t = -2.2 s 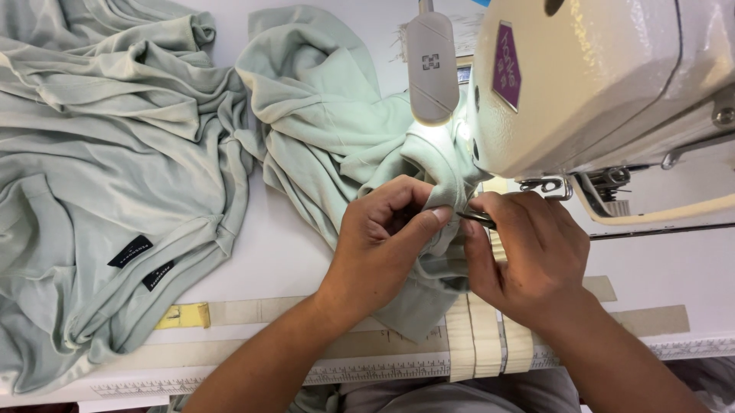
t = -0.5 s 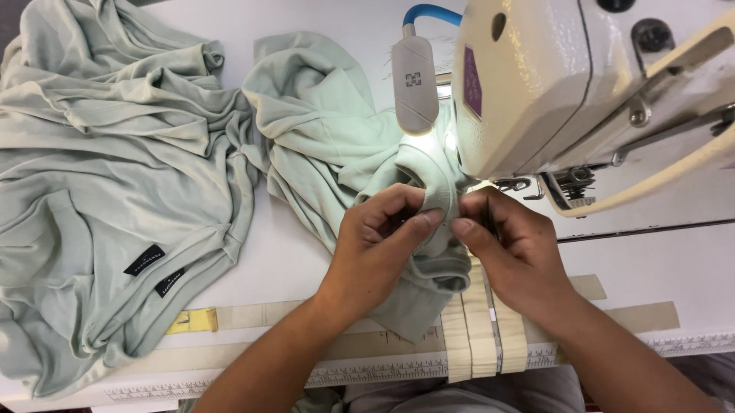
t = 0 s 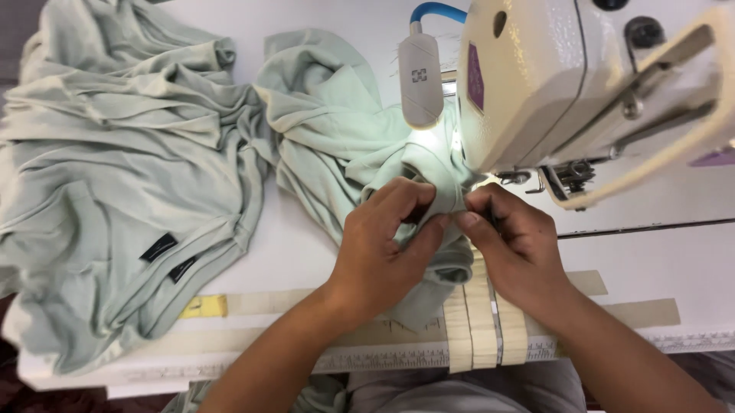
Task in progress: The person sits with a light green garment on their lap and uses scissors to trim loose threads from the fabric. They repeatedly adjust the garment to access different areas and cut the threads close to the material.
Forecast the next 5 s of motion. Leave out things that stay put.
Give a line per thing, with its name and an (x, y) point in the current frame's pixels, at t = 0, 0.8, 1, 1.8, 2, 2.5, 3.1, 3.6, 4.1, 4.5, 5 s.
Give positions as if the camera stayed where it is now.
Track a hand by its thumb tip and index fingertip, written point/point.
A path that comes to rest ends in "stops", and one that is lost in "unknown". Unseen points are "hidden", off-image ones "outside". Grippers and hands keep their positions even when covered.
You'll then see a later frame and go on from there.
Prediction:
light green shirt: (365, 166) (402, 331) (416, 331) (427, 391) (424, 381) (396, 324) (402, 310) (394, 300) (401, 337) (404, 335) (397, 311)
black thread snips: (490, 218) (579, 390) (654, 356) outside outside outside outside (624, 407) outside outside outside
left hand: (440, 217)/(433, 213) outside outside outside outside outside outside outside/(538, 392) outside outside outside
right hand: (464, 212)/(475, 231) outside/(466, 395) (549, 374)/(525, 357) outside outside (552, 406)/outside (557, 384)/(558, 387) (546, 385)/(541, 388) outside outside (551, 405)/outside

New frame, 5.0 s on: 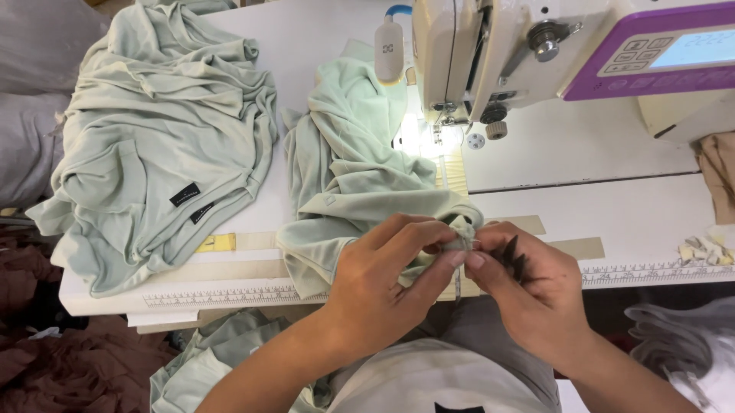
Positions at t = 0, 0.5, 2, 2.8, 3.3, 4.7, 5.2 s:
black thread snips: (512, 262) (509, 255) (484, 289) (486, 293) (480, 295) stops
left hand: (459, 250)/(452, 242) (445, 249)/(453, 248) (448, 237)/(454, 233) (452, 243)/(457, 251) (450, 244)/(457, 252) (449, 246)/(457, 240) (453, 258)/(453, 251)
right hand: (472, 255)/(479, 268) (469, 249)/(476, 269) (477, 253)/(452, 299) (472, 252)/(466, 302) (471, 253)/(458, 296) stops

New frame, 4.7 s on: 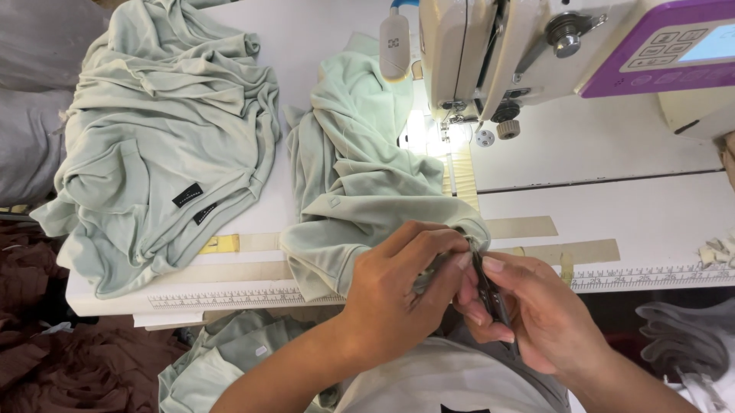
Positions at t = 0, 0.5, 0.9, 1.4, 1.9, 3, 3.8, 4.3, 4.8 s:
black thread snips: (491, 298) (486, 299) (486, 306) (485, 308) (490, 304) (513, 310) (520, 271) (521, 260) (524, 210)
left hand: (455, 251)/(463, 245) (459, 263)/(459, 256) (452, 266)/(458, 259) (453, 266)/(459, 258) (449, 263)/(457, 261) (444, 261)/(451, 261) (451, 259)/(457, 266) (427, 255)/(430, 235) (414, 244)/(415, 224)
right hand: (487, 260)/(468, 303) (480, 265)/(466, 299) (480, 268)/(475, 312) (484, 272)/(472, 309) (487, 268)/(471, 317) (509, 277)/(480, 287) (487, 266)/(489, 268) (475, 253)/(479, 230) (467, 212)/(473, 230)

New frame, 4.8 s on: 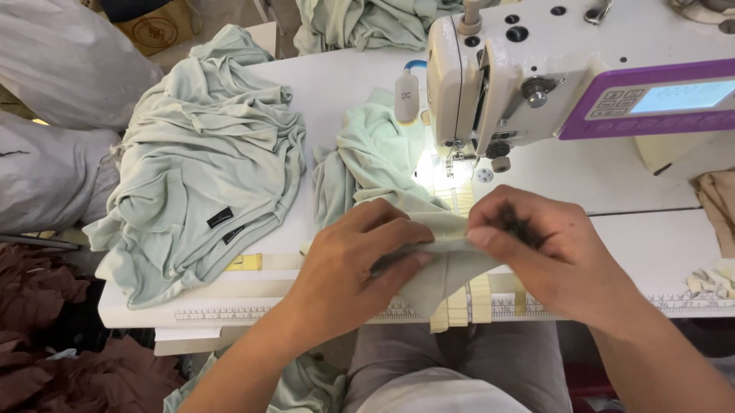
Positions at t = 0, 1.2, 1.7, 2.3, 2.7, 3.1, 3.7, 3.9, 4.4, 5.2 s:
light green shirt: (385, 193) (387, 196) (388, 196) (386, 197) (382, 200) (360, 210) stops
black thread snips: (519, 229) (527, 249) (523, 244) (520, 242) (505, 239) (528, 244) (522, 248) (531, 248) (521, 261) (529, 258)
left hand: (427, 253)/(427, 237) (446, 240)/(444, 267) (439, 236)/(445, 245) (452, 234)/(455, 243) (447, 266)/(451, 242) (435, 257)/(437, 260) (454, 270)/(439, 265) (443, 262)/(441, 270) (440, 264)/(439, 258) (444, 267)/(445, 260)
right hand: (471, 231)/(476, 246) (472, 236)/(480, 250) (468, 248)/(473, 259) (468, 244)/(479, 258) (449, 268)/(443, 257) (466, 254)/(460, 254) (462, 252)/(462, 257) (471, 249)/(471, 253) (466, 263)/(459, 268) (471, 261)/(468, 260)

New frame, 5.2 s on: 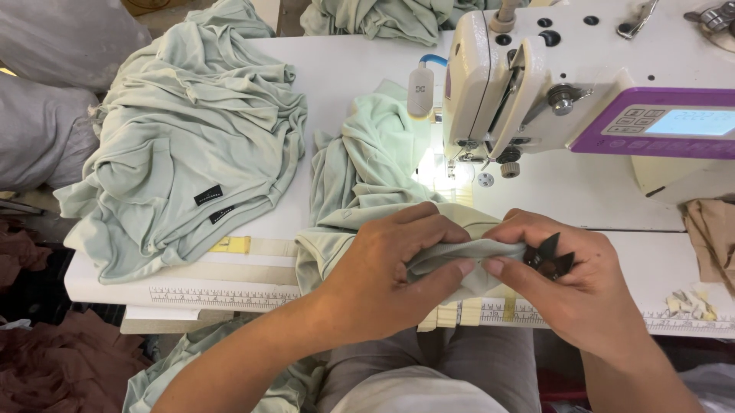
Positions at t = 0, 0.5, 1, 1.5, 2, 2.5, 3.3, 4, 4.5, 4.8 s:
light green shirt: (377, 197) (377, 195) (390, 174) (376, 211) (376, 209) (377, 207) (376, 203) stops
black thread snips: (547, 259) (545, 263) (515, 224) (500, 312) (506, 304) (507, 297) (507, 295) (513, 296) (515, 300) (511, 303)
left hand: (467, 260)/(467, 254) (466, 263)/(465, 253) (383, 194)/(358, 201) (459, 294)/(448, 299) (456, 282)/(459, 276) (454, 277)/(457, 266) (449, 287)/(457, 272) (453, 270)/(454, 279) (452, 278)/(454, 267) (449, 279)/(456, 267)
right hand: (486, 258)/(482, 257) (485, 257)/(482, 259) (471, 190)/(476, 202) (474, 301)/(487, 303) (469, 289)/(470, 289) (470, 288)/(462, 284) (467, 286)/(469, 295) (471, 289)/(470, 290) (471, 287)/(469, 282) (470, 285)/(470, 292)

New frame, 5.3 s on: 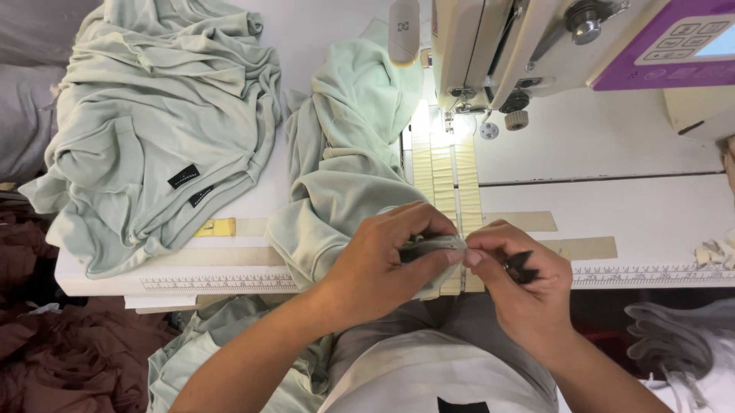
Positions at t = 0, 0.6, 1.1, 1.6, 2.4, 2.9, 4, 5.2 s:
light green shirt: (354, 166) (350, 162) (351, 163) (351, 163) (350, 165) (352, 166) (355, 174) (374, 155)
black thread snips: (518, 268) (486, 294) (489, 287) (492, 289) (496, 283) (496, 283) (508, 249) (525, 216)
left hand: (457, 252)/(453, 243) (434, 232)/(455, 219) (433, 232)/(457, 229) (436, 238)/(459, 241) (436, 236)/(457, 242) (440, 239)/(458, 256) (453, 255)/(432, 259) (369, 219)/(387, 198)
right hand: (470, 251)/(467, 259) (468, 269)/(436, 287) (475, 253)/(440, 281) (470, 260)/(446, 286) (474, 256)/(445, 282) (468, 255)/(446, 282) (473, 245)/(475, 260) (474, 202)/(452, 200)

